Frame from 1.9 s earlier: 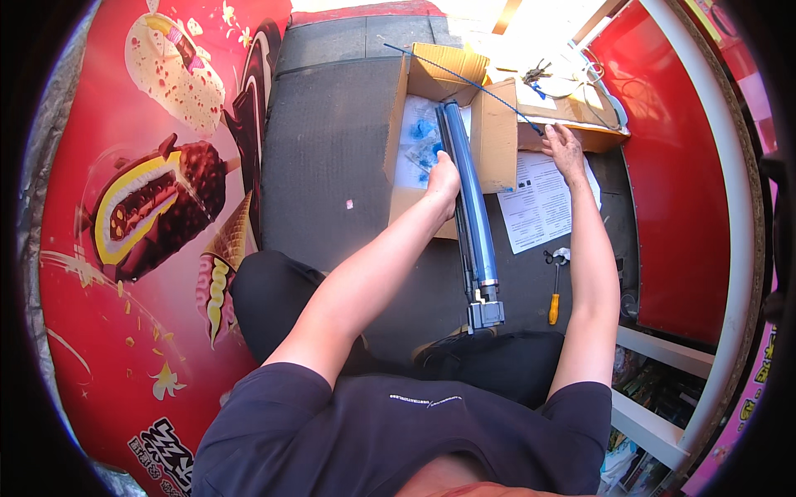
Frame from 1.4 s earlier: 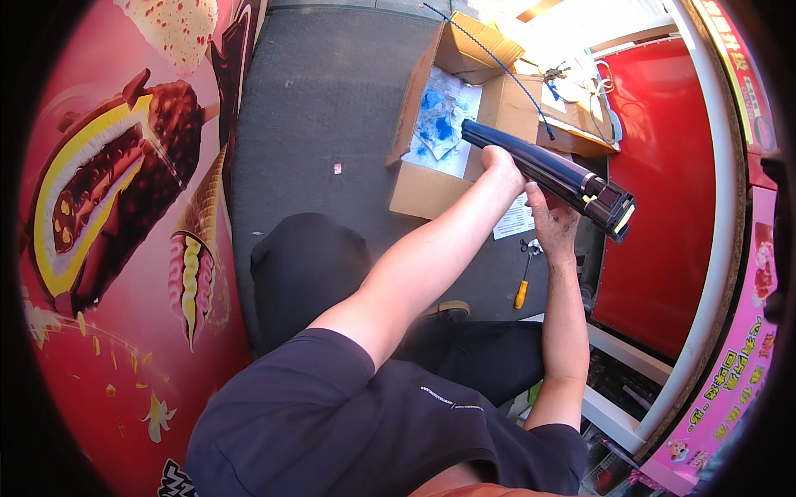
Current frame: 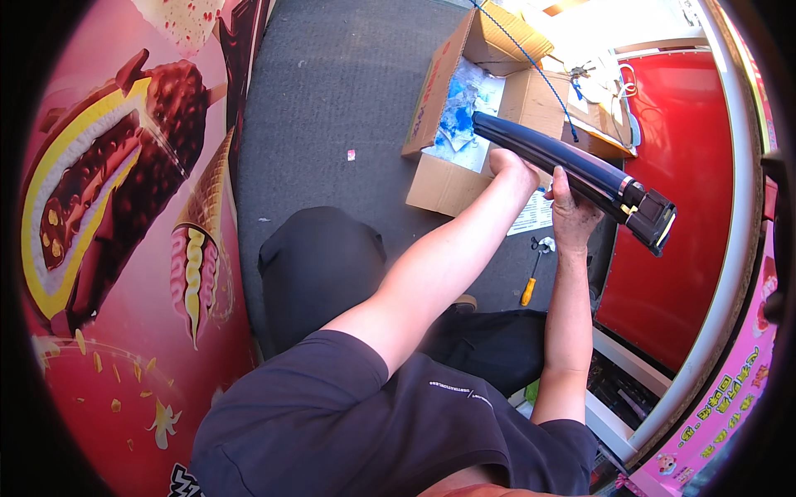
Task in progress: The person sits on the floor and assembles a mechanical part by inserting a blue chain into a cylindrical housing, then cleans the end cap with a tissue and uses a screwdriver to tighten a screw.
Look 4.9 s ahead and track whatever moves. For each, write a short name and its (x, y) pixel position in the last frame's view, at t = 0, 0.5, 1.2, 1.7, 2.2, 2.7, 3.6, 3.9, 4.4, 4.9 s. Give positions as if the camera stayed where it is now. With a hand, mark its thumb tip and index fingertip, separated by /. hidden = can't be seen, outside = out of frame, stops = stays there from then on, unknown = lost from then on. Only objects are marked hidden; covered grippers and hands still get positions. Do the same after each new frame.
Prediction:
blue and black cylindrical drum unit: (566, 168) (566, 173) (555, 166) (535, 161) (565, 172) (545, 185) (567, 187) (568, 188) (567, 177) (527, 137)
left hand: (497, 141)/(516, 125) (499, 141)/(514, 129) (470, 171)/(485, 192) (466, 171)/(479, 191) stops
right hand: (557, 169)/(575, 159) (553, 176)/(577, 165) (532, 175)/(542, 169) (508, 166)/(516, 163) (533, 175)/(548, 164) (514, 195)/(536, 182) (540, 195)/(566, 179) (534, 196)/(563, 176) (542, 181)/(556, 172) (508, 155)/(518, 134)

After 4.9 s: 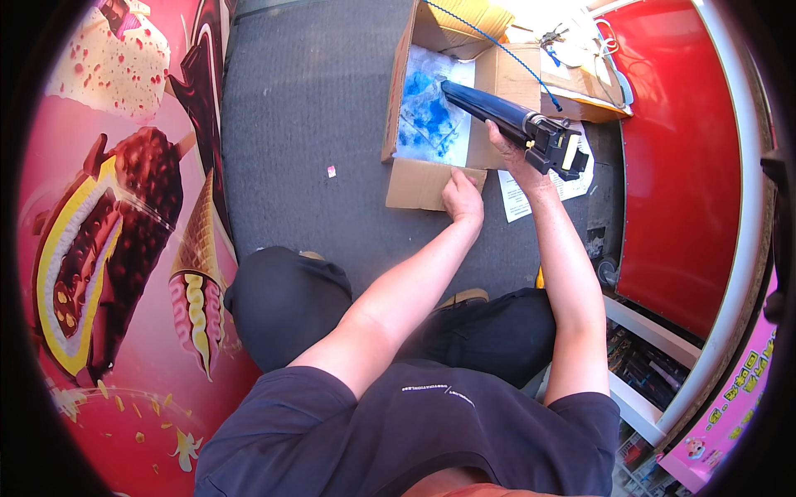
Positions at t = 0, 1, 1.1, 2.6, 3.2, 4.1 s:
blue and black cylindrical drum unit: (506, 118) (547, 82) (543, 82) (557, 75) (544, 79) (563, 151)
left hand: (451, 167)/(469, 184) (452, 170)/(471, 186) (451, 170)/(470, 187) (452, 167)/(469, 183) (455, 169)/(473, 185) (475, 142)/(503, 126)
right hand: (490, 141)/(495, 116) (519, 87)/(523, 95) (514, 87)/(518, 96) (528, 77)/(535, 86) (511, 85)/(516, 93) (539, 153)/(557, 140)

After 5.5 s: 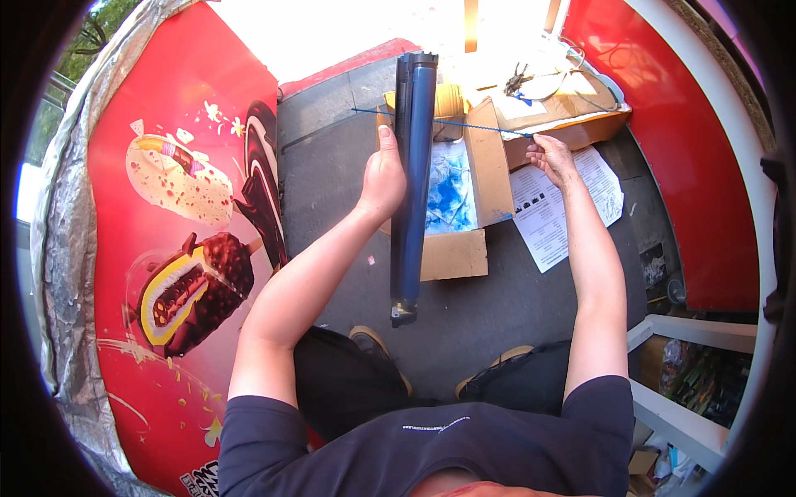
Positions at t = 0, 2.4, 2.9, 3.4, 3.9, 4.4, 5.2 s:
blue and black cylindrical drum unit: (410, 186) (390, 185) (389, 184) (386, 183) (368, 178) (373, 180) (393, 184)
blue chain-like spiral rod: (448, 123) hidden hidden hidden (559, 9) (532, 6) (519, 158)
left hand: (383, 125)/(410, 156) (380, 183)/(375, 186) (375, 182)/(377, 180) (373, 182)/(374, 181) (354, 167)/(366, 171) (360, 171)/(367, 176) (394, 175)/(384, 178)

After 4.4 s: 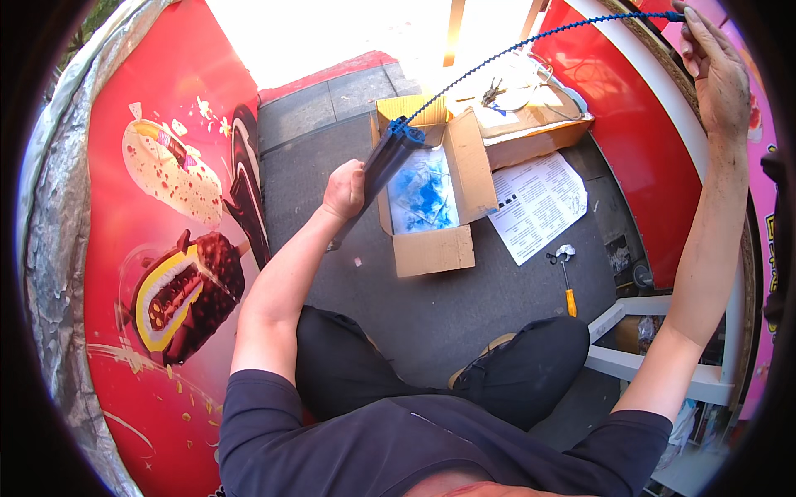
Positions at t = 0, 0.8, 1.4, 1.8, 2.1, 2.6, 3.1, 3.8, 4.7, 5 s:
blue and black cylindrical drum unit: (372, 179) (389, 183) (398, 166) (407, 176) (402, 178) (393, 185) (396, 180) (397, 187) (393, 181) (391, 181)
blue chain-like spiral rod: (537, 37) (507, 159) (503, 191) (517, 203) (502, 208) (500, 212) (506, 210) (500, 206) (496, 206) (494, 204)
left hand: (362, 169)/(364, 176) (392, 175)/(380, 178) (429, 166)/(402, 161) (444, 178)/(413, 175) (440, 179)/(411, 177) (438, 184)/(406, 185) (440, 183)/(405, 178) (437, 187)/(405, 185) (439, 190)/(402, 178) (438, 190)/(400, 178)
right hand: (698, 17)/(684, 16) (558, 159)/(548, 151) (522, 197)/(515, 195) (534, 209)/(533, 203) (518, 216)/(513, 211) (515, 219)/(511, 214) (523, 221)/(526, 215) (504, 213)/(498, 210) (500, 206)/(493, 213) (498, 204)/(492, 213)

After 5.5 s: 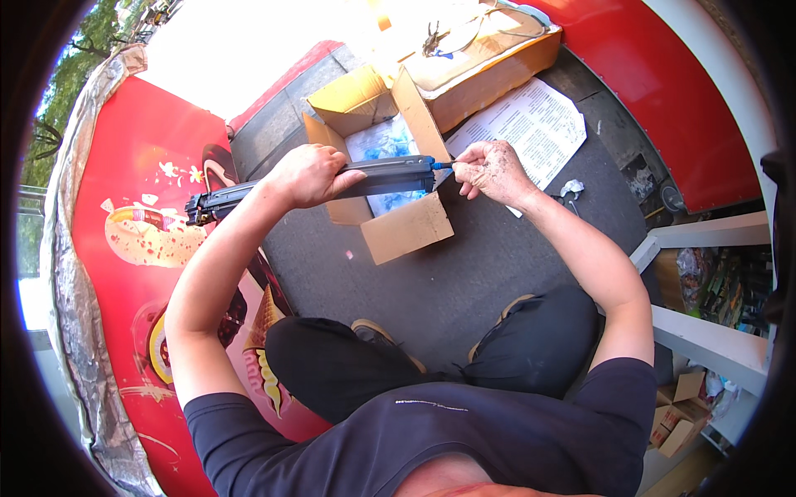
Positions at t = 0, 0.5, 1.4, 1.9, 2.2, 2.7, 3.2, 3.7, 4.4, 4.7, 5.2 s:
blue and black cylindrical drum unit: (313, 185) (316, 180) (318, 175) (320, 178) (321, 177) (308, 180) (286, 193) (269, 209) (258, 187) (271, 172) (382, 170)
blue chain-like spiral rod: (443, 165) (434, 157) (422, 146) (422, 143) (420, 142) (440, 125) (401, 54) (379, 47) (365, 83) (369, 107) (384, 98)
left hand: (361, 174)/(330, 174) (358, 168)/(330, 170) (349, 162)/(324, 167) (350, 163)/(327, 169) (350, 164)/(327, 169) (332, 162)/(317, 169) (283, 162)/(286, 176) (248, 185)/(260, 198) (224, 165)/(232, 157) (215, 129)/(257, 118) (302, 116)/(347, 115)
right hand: (452, 168)/(453, 171) (440, 158)/(442, 159) (438, 143)/(439, 145) (441, 139)/(439, 139) (441, 136)/(439, 137) (489, 113)/(488, 112) (540, 32)/(534, 31) (476, 21)/(473, 22) (449, 72)/(450, 73) (450, 97)/(452, 95) (447, 109)/(455, 105)

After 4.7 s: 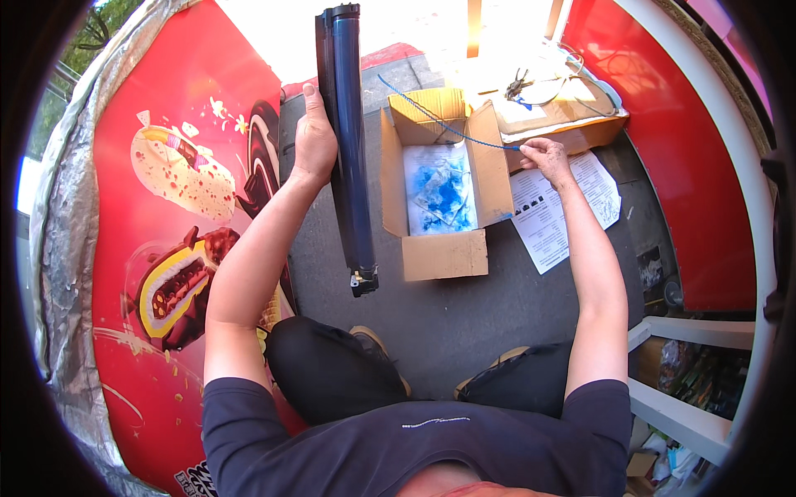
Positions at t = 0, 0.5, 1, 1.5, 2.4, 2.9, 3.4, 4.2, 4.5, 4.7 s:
blue and black cylindrical drum unit: (347, 155) (451, 194) (537, 184) (531, 166) (524, 189) (491, 148) (483, 120) (521, 219) (472, 249) (451, 247)
blue chain-like spiral rod: (445, 127) (463, 125) (453, 114) stops
left hand: (309, 87)/(349, 95) (393, 112)/(435, 130) (472, 186)/(488, 167) (473, 194)/(486, 170) (467, 196)/(481, 173) (482, 197)/(483, 203) (493, 213)/(489, 214) (459, 188)/(481, 173) (441, 185)/(456, 184) (422, 180)/(448, 186)
right hand: (521, 147)/(522, 145) (516, 156)/(521, 154) (535, 216)/(539, 189) (479, 188)/(499, 162) (478, 200)/(492, 179) (471, 165)/(485, 150) (461, 143)/(476, 136) (475, 224)/(487, 199) (573, 215)/(579, 205) (600, 245)/(603, 241)

